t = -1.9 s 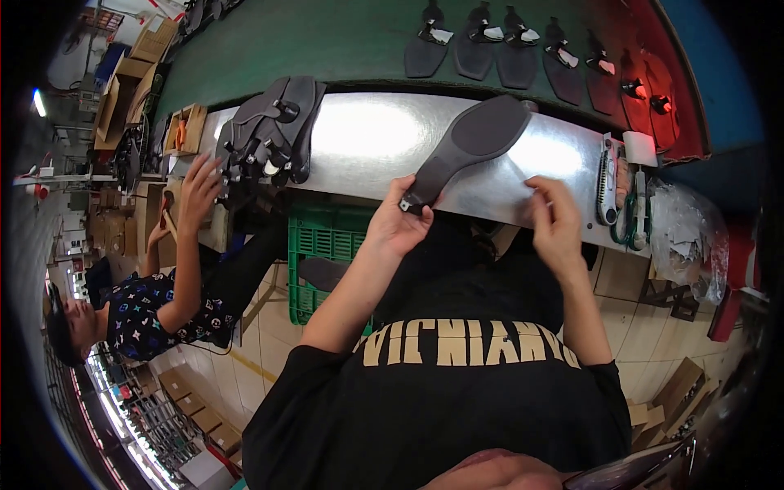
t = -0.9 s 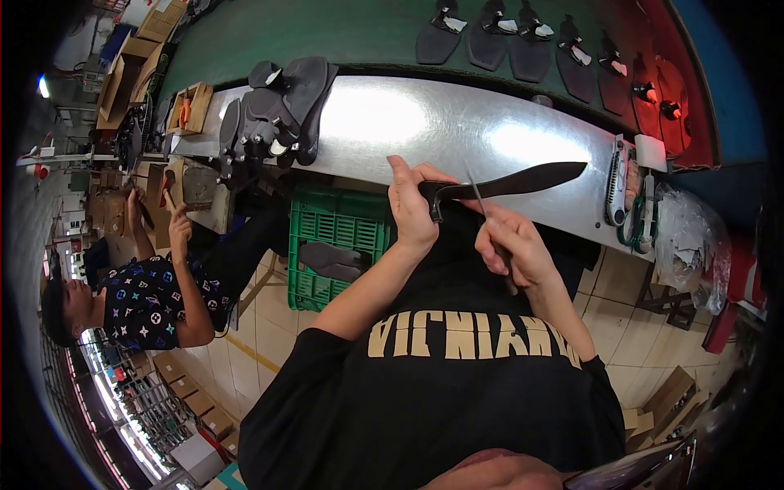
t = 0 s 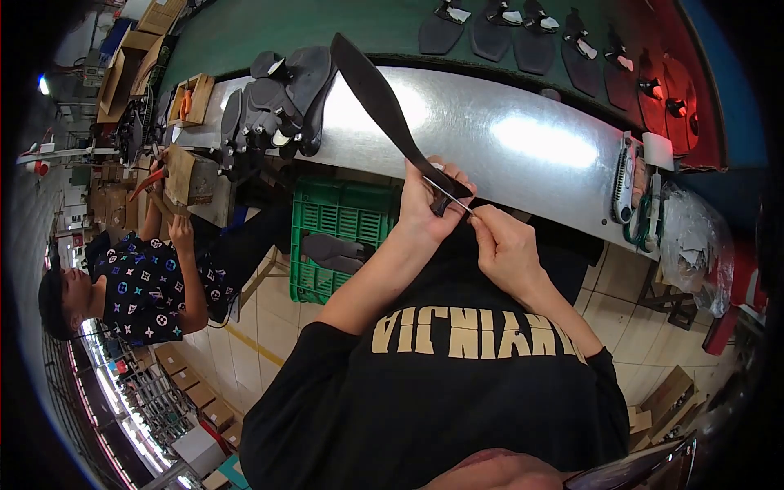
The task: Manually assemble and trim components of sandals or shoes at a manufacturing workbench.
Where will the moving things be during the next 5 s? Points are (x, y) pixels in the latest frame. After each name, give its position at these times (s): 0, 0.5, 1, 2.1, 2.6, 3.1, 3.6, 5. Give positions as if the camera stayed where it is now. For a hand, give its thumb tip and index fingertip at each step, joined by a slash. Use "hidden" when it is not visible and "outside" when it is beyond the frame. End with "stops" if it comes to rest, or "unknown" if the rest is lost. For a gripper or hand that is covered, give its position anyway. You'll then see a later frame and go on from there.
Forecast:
black heeled sandal sole: (390, 120) (377, 107) hidden hidden hidden hidden hidden hidden
black heeled sandal sole: (443, 26) (443, 26) (443, 26) (511, 149) (511, 195) (510, 203) (499, 210) (510, 222)
wooden-handled awl: (470, 212) (489, 205) (605, 159) (609, 174) stops
left hand: (407, 144)/(433, 175) (359, 125)/(394, 141) (225, 62)/(205, 71) (502, 114)/(506, 93) (476, 181)/(486, 155) (469, 184)/(477, 156) (466, 197)/(475, 167) (470, 211)/(493, 187)
right hand: (476, 221)/(481, 220) (494, 209)/(494, 207) (610, 172)/(610, 153) (570, 170)/(570, 142) (528, 227)/(544, 186) (527, 241)/(545, 218) unknown

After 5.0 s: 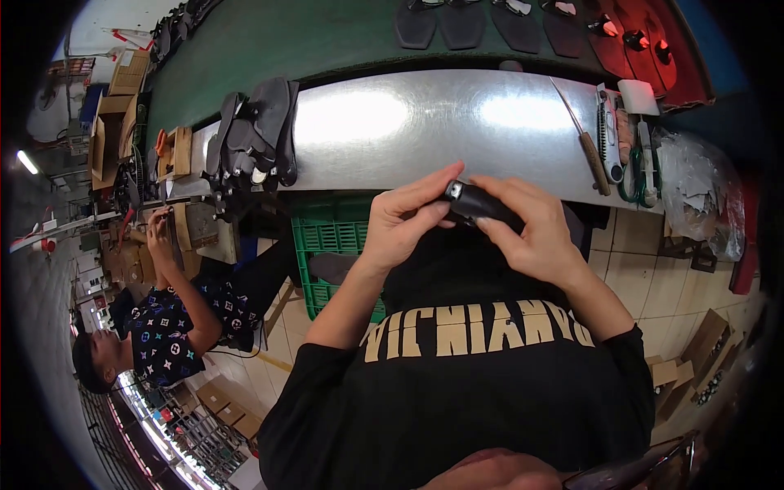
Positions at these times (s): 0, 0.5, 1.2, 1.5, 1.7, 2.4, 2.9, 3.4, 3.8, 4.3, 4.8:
black heeled sandal sole: (492, 209) (494, 216) (497, 212) (500, 216) (502, 220) (419, 120) (454, 118) (472, 123) (472, 120) (487, 131) (490, 154)
wooden-handled awl: (583, 136) (583, 136) (583, 136) (583, 136) (583, 136) (571, 123) (455, 199) (466, 198) stops
left hand: (440, 211)/(456, 182) (441, 205)/(451, 171) (439, 192)/(457, 181) (449, 199)/(464, 195) (455, 204)/(465, 202) (376, 157)/(391, 153) (411, 157)/(426, 160) (421, 160)/(434, 166) (423, 160)/(440, 166) (403, 154)/(438, 161) (361, 166)/(433, 173)
right hand: (489, 221)/(479, 184) (479, 232)/(474, 214) (479, 214)/(486, 204) (480, 215)/(492, 214) (479, 215)/(487, 208) (575, 137)/(578, 118) (461, 207)/(449, 171) (468, 204)/(459, 173) (468, 208)/(461, 168) (469, 207)/(455, 178) (472, 210)/(460, 208)

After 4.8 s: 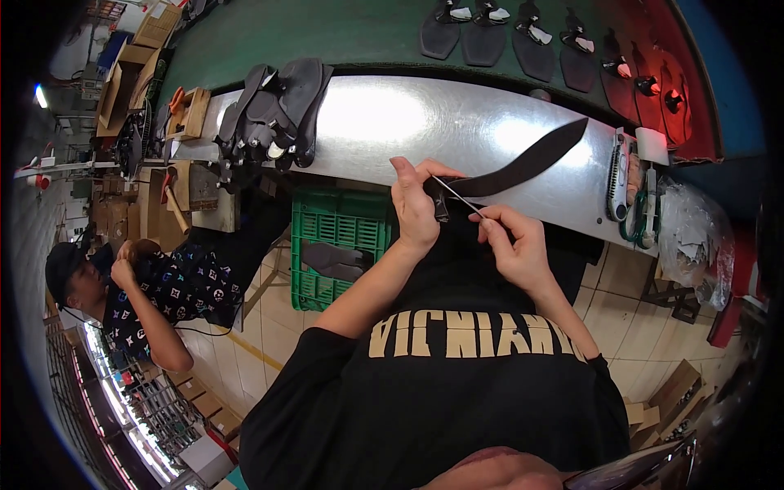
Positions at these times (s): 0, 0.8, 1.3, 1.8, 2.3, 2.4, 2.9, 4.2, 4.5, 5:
black heeled sandal sole: (512, 173) (421, 119) (389, 171) (427, 146) (445, 132) (437, 132) (459, 112) hidden hidden hidden
black heeled sandal sole: (441, 28) (441, 28) (441, 28) (441, 28) (441, 28) (441, 28) (441, 28) (426, 23) (468, 25) (498, 239)
wooden-handled awl: (479, 214) (441, 254) (468, 216) (481, 213) (487, 200) (486, 201) (486, 174) (586, 173) (591, 169) (591, 169)
left hand: (393, 159)/(455, 181) (426, 147)/(434, 179) (429, 150)/(435, 201) (435, 165)/(442, 193) (437, 171)/(454, 175) (431, 167)/(453, 170) (444, 160)/(450, 156) (434, 29)/(421, 19) (448, 31)/(441, 18) (446, 208)/(455, 178)
right hand: (486, 222)/(475, 218) (463, 251)/(461, 246) (466, 228)/(464, 214) (469, 219)/(466, 210) (470, 211)/(468, 202) (470, 210)/(469, 204) (475, 179)/(472, 179) (608, 173)/(616, 150) (571, 159)/(572, 135) (514, 250)/(550, 227)

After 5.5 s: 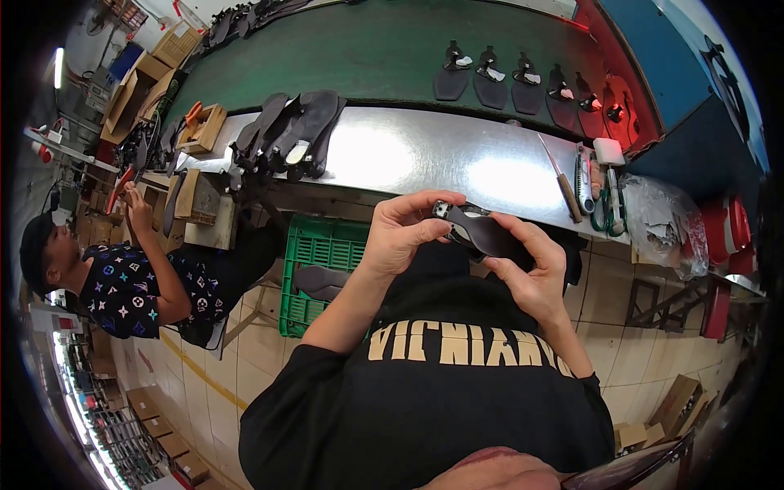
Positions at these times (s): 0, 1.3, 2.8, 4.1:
black heeled sandal sole: (488, 235) (498, 183) (506, 190) (501, 200)
left hand: (445, 228)/(452, 197) (462, 190)/(466, 165) (460, 188)/(475, 163) (464, 177)/(475, 192)
right hand: (491, 261)/(499, 215) (502, 213)/(502, 176) (490, 206)/(490, 190) (491, 201)/(500, 194)

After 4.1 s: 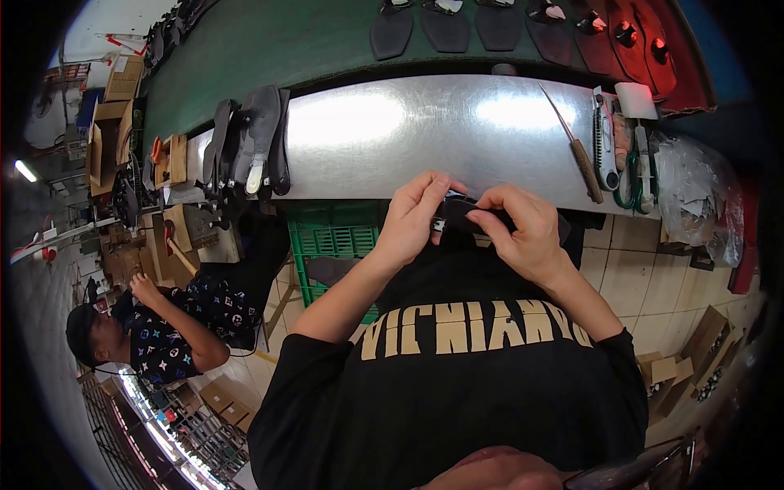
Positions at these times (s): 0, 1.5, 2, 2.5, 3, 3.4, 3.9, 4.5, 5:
black heeled sandal sole: (490, 218) (460, 111) (484, 144) (476, 173) (360, 111) (362, 101) (210, 138) hidden hidden
black heeled sandal sole: (392, 27) (392, 27) (392, 27) (392, 27) (392, 27) (392, 27) (392, 27) (375, 21) (450, 53)
wooden-handled awl: (575, 142) (460, 203) (460, 203) (463, 206) (451, 204) (426, 215) (558, 131) (570, 128) (591, 136)
left hand: (442, 178)/(461, 192) (408, 151)/(423, 155) (390, 151)/(429, 162) (325, 184)/(418, 174) (357, 146)/(405, 157) (349, 140)/(395, 156) (191, 153)/(180, 153) (387, 13)/(370, 7) (429, 60)/(427, 37)
right hand: (478, 213)/(490, 205) (476, 206)/(459, 174) (467, 210)/(454, 179) (471, 212)/(461, 202) (464, 212)/(457, 206) (442, 219)/(441, 219) (560, 141)/(553, 133) (573, 142)/(575, 112) (550, 142)/(548, 113)

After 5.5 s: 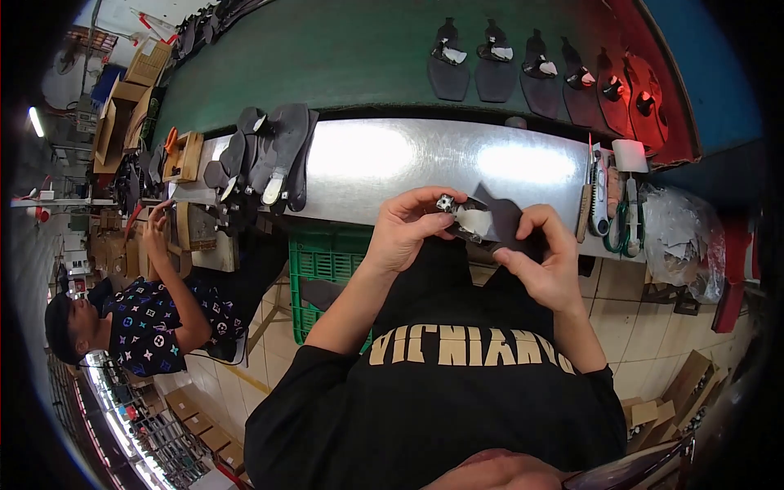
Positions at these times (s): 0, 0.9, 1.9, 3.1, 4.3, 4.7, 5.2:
black heeled sandal sole: (490, 223) (491, 238) (499, 250) (495, 247) (485, 254) (491, 244) (456, 167)
left hand: (447, 219)/(454, 194) (449, 228)/(454, 204) (446, 238)/(467, 219) (452, 230)/(467, 205) (447, 209)/(463, 206) (435, 213)/(450, 220) (394, 195)/(413, 190)
right hand: (503, 251)/(525, 229) (492, 261)/(495, 220) (485, 256)/(486, 222) (477, 260)/(484, 246) (478, 232)/(482, 240) (542, 186)/(550, 179) (582, 192)/(582, 169)

